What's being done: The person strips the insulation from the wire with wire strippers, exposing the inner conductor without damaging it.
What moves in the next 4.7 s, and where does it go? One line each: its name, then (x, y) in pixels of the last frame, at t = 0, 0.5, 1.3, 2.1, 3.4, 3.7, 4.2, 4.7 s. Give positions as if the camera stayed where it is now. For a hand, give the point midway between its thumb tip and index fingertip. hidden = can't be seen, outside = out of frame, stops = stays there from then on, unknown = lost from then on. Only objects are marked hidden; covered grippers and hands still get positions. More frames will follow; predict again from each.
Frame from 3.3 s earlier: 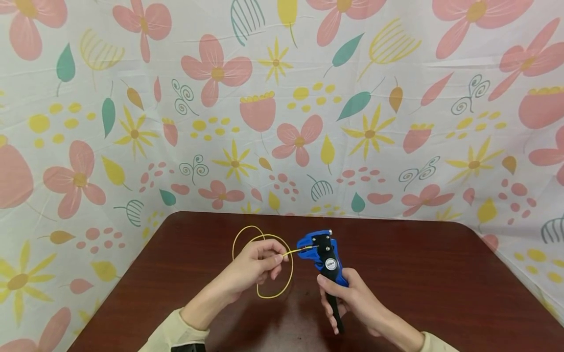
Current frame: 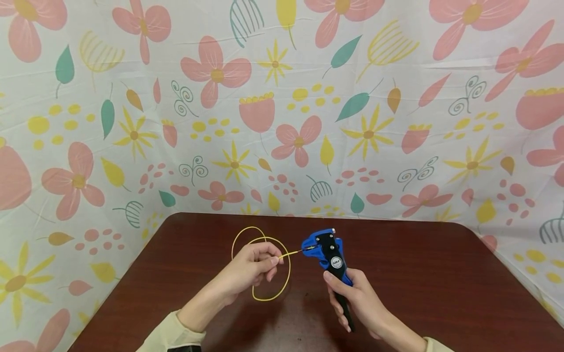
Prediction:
coiled yellow wire: (263, 259) (261, 260) (261, 260) (249, 259) (250, 254) (250, 254) (252, 253) (257, 252)
blue and black wire stripper: (337, 264) (337, 265) (337, 265) (359, 260) (348, 268) (347, 270) (344, 274) (349, 272)
left hand: (290, 263) (288, 264) (286, 265) (270, 265) (283, 255) (283, 255) (284, 254) (291, 253)
right hand: (338, 285) (337, 285) (341, 286) (358, 280) (351, 287) (349, 288) (347, 291) (352, 284)

